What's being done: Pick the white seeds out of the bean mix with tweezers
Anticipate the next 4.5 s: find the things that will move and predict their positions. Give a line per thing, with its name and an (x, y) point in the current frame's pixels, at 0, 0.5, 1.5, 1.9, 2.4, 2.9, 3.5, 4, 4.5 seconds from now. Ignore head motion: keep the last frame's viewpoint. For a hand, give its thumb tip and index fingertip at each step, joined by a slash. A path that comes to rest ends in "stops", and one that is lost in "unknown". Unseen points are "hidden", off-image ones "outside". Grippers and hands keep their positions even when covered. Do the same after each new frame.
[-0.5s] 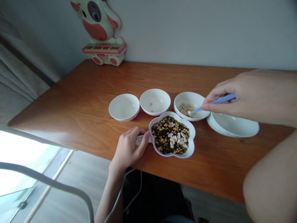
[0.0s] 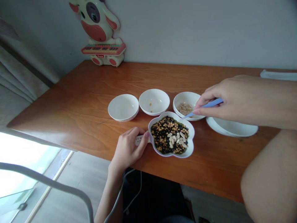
blue plastic tweezers: (196, 113) (182, 123) (211, 116) (227, 113) (218, 148) (221, 142) (224, 149) (206, 149) (206, 147)
left hand: (148, 133)/(146, 138) (148, 133)/(146, 139) (148, 133)/(146, 138) (147, 133)/(145, 134) (147, 135)/(144, 131) (146, 138)/(146, 136) (147, 142)/(147, 136) stops

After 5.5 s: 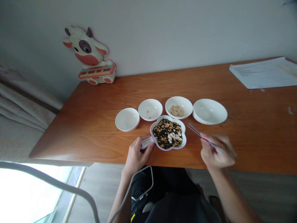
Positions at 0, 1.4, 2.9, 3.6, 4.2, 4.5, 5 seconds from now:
blue plastic tweezers: (205, 139) (191, 125) (192, 129) (190, 131) (200, 123) (198, 120) (191, 131)
right hand: (200, 137)/(199, 135) (187, 125)/(184, 126) (188, 129)/(186, 132) (185, 132)/(184, 133) (194, 125)/(192, 125) (193, 120)/(191, 118) (188, 131)/(184, 131)

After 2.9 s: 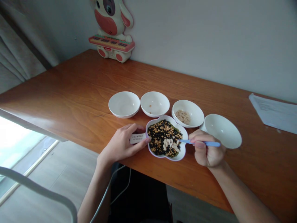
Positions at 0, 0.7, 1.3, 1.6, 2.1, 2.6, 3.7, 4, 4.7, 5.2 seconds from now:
blue plastic tweezers: (200, 142) (195, 144) (213, 139) (213, 134) (199, 144) (192, 146) (188, 142) (191, 142) (193, 145) (216, 133)
right hand: (194, 141)/(190, 143) (188, 143)/(187, 144) (204, 138)/(201, 137) (206, 132)/(205, 128) (194, 143)/(189, 141) (188, 147)/(184, 146) (184, 141)/(177, 138) (186, 141)/(181, 135) (189, 143)/(183, 137) (212, 133)/(208, 125)

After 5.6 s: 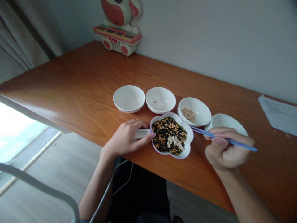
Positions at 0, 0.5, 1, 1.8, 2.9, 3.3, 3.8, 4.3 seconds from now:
blue plastic tweezers: (223, 138) (206, 141) (202, 155) (217, 154) (222, 132) (205, 131) (203, 147) (206, 145)
right hand: (211, 136)/(213, 136) (197, 139)/(199, 139) (193, 154)/(192, 155) (197, 151)/(202, 150) (215, 133)/(212, 123) (210, 129)/(201, 128) (202, 149)/(195, 153) (211, 143)/(200, 143)

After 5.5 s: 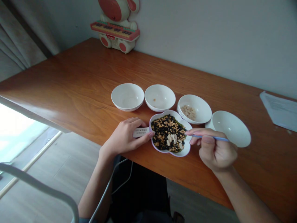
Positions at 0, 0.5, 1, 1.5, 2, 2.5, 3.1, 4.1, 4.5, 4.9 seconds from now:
blue plastic tweezers: (207, 137) (210, 132) (207, 134) (202, 137) (198, 137) (212, 137) (240, 128) (197, 148) (191, 148) (189, 149)
right hand: (199, 135)/(191, 133) (200, 131)/(190, 127) (199, 131)/(193, 134) (195, 133)/(190, 140) (192, 133)/(184, 135) (205, 132)/(196, 127) (232, 123)/(221, 120) (188, 145)/(182, 148) (183, 145)/(178, 147) (181, 146)/(176, 148)

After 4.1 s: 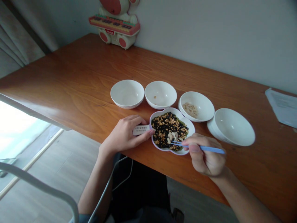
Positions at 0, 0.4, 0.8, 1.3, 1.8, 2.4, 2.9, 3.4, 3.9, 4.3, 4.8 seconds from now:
blue plastic tweezers: (199, 147) (192, 147) (190, 147) (196, 148) (238, 131) (234, 125) (222, 122) (219, 121) (216, 122) (224, 123) (222, 120)
white seed: hidden hidden hidden (168, 141) (199, 116) (202, 112) (197, 114) (195, 115) hidden hidden hidden
right hand: (189, 143)/(183, 146) (184, 143)/(179, 145) (182, 144)/(177, 146) (186, 145)/(180, 146) (225, 126)/(215, 118) (223, 121)/(214, 114) (212, 120)/(206, 115) (209, 119)/(204, 115) (205, 121)/(201, 116) (212, 121)/(207, 114) (214, 121)/(213, 109)

